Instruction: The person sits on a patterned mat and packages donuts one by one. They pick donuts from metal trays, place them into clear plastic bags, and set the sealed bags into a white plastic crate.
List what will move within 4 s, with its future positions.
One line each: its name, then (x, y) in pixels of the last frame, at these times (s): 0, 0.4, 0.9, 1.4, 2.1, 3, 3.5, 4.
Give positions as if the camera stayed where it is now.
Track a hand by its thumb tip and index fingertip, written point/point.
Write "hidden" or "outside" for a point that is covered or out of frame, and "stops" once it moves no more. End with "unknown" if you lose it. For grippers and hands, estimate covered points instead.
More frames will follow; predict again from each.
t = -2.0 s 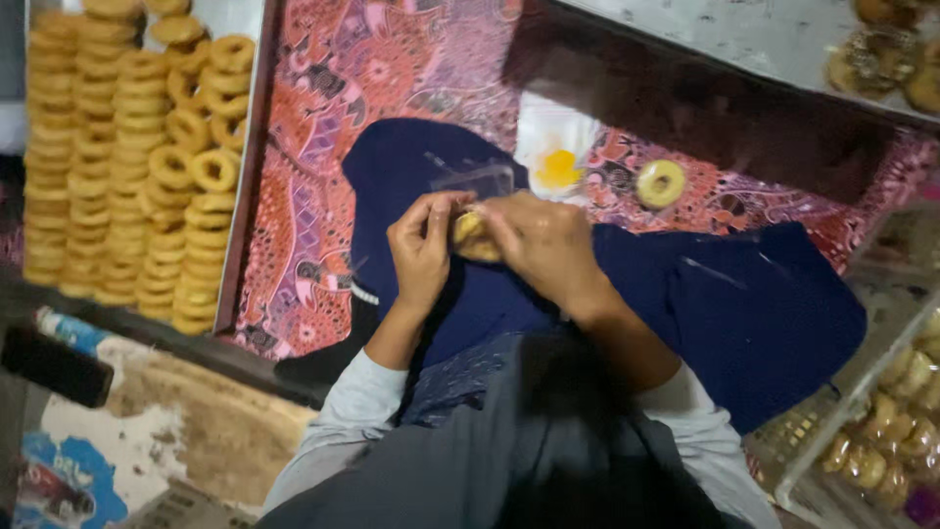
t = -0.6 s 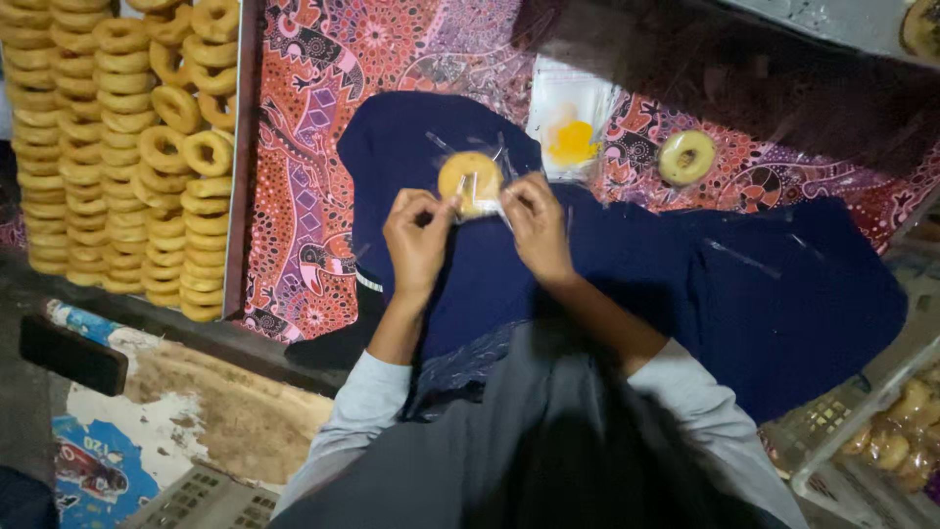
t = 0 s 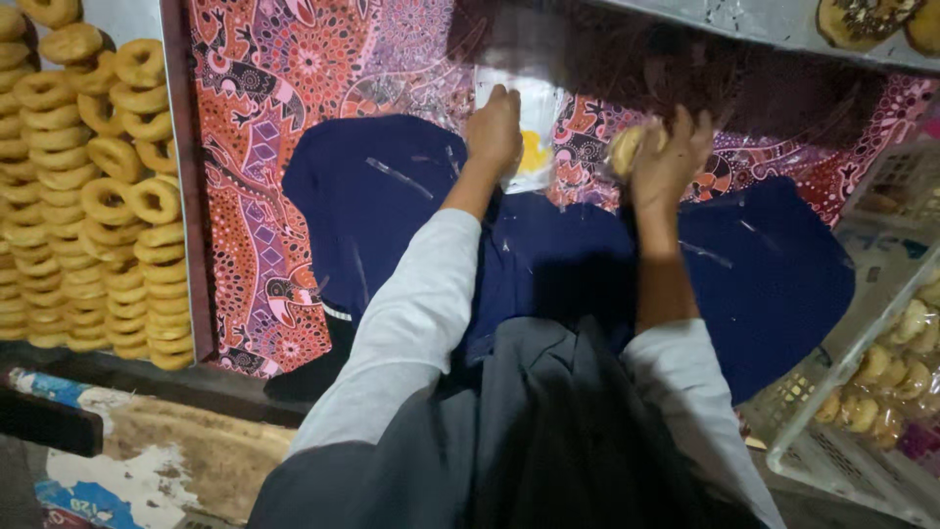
chocolate sprinkle donut: hidden hidden hidden hidden (525, 44) (384, 242) (416, 235) (401, 207)
clear plastic bag with yellow logo: (521, 135) (543, 130) (608, 51) (493, 47) (488, 29) (301, 277) (358, 242) (329, 240)
left hand: (506, 117)/(511, 102) (542, 105)/(506, 51) (558, 108)/(503, 46) (422, 20)/(481, 17) (529, 88)/(494, 24) (365, 210)/(373, 201) (343, 228)/(307, 210) (368, 205)/(375, 204)
right hand: (650, 122)/(675, 104) (560, 105)/(560, 91) (584, 136)/(592, 96) outside (524, 63)/outside (375, 218)/(348, 196) (417, 228)/(407, 198) (417, 167)/(389, 163)

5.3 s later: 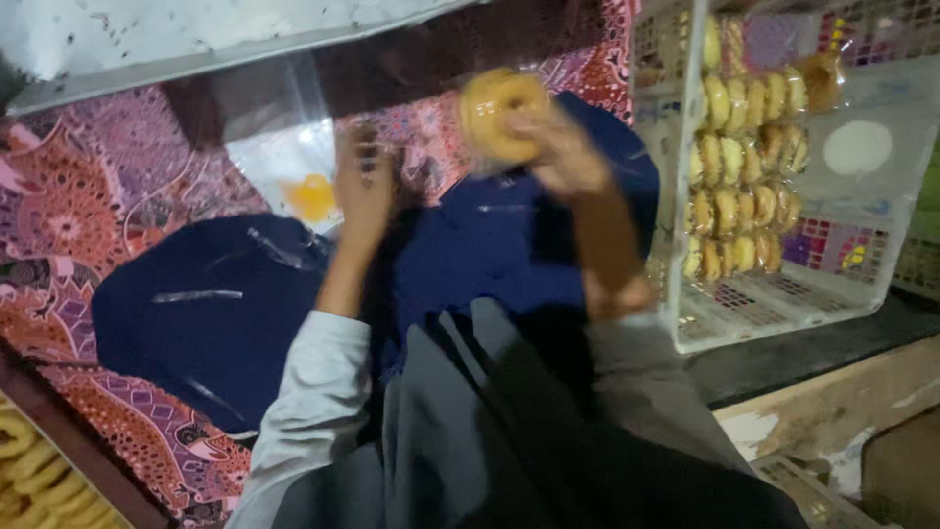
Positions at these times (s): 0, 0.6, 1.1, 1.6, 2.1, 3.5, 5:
chocolate sprinkle donut: outside outside outside outside outside (229, 172) (220, 330)
clear plastic bag with yellow logo: (294, 176) (290, 161) (349, 166) (309, 160) (310, 69) (115, 215) (155, 367)
left hand: (384, 156)/(369, 138) (283, 160)/(273, 151) (359, 167)/(347, 143) (314, 135)/(301, 117) (280, 14)/(262, 4) (318, 251)/(198, 210) (155, 381)/(144, 367)
right hand: (519, 130)/(500, 115) (747, 29)/(799, 3) (343, 131)/(341, 106) (368, 166)/(344, 137) (430, 32)/(425, 11) (267, 209)/(222, 129) (216, 330)/(193, 300)

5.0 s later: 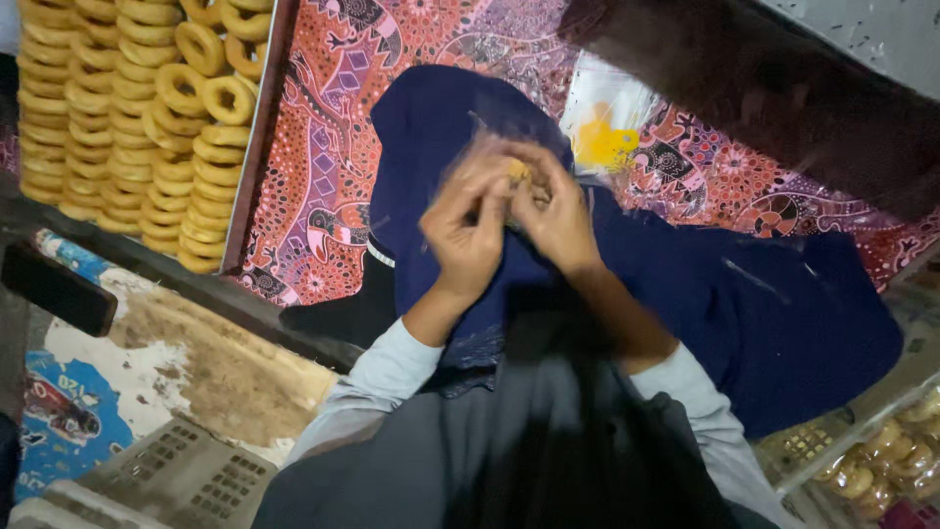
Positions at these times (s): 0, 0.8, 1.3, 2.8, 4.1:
chocolate sprinkle donut: (514, 179) (556, 154) (694, 176) hidden (814, 153)
clear plastic bag with yellow logo: (508, 170) (552, 153) (691, 176) hidden (814, 153)
clear plastic bag with yellow logo: (608, 129) (608, 129) (613, 123) (840, 69) outside
left hand: (475, 177)/(468, 160) (533, 168)/(526, 171) (640, 112)/(652, 106) (796, 153)/(822, 139) outside
right hand: (515, 177)/(512, 139) (578, 155)/(595, 138) (720, 139)/(752, 126) (796, 130)/(855, 68) (874, 106)/(912, 64)

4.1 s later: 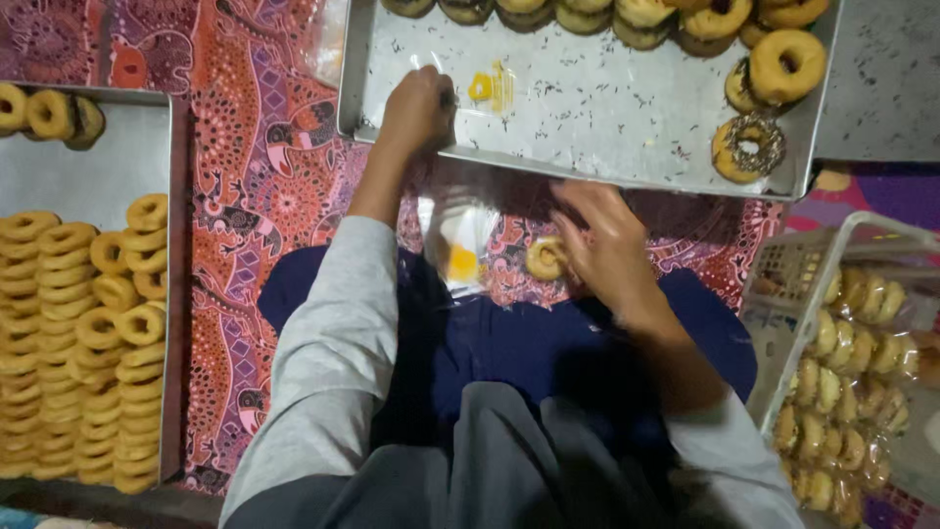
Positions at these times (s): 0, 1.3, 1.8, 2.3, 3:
clear plastic bag with yellow logo: (485, 90) (611, 145) (558, 96) (549, 98) (448, 205)
chocolate sprinkle donut: (787, 65) (787, 65) (748, 55) (669, 177) (449, 204)
left hand: (453, 99)/(450, 96) (598, 226)/(602, 181) (530, 73)/(538, 73) (508, 78)/(531, 70) (514, 274)/(510, 256)
right hand: (558, 218)/(563, 190) (599, 199)/(617, 142) (708, 77)/(771, 61) (660, 210)/(710, 146) (502, 229)/(501, 200)

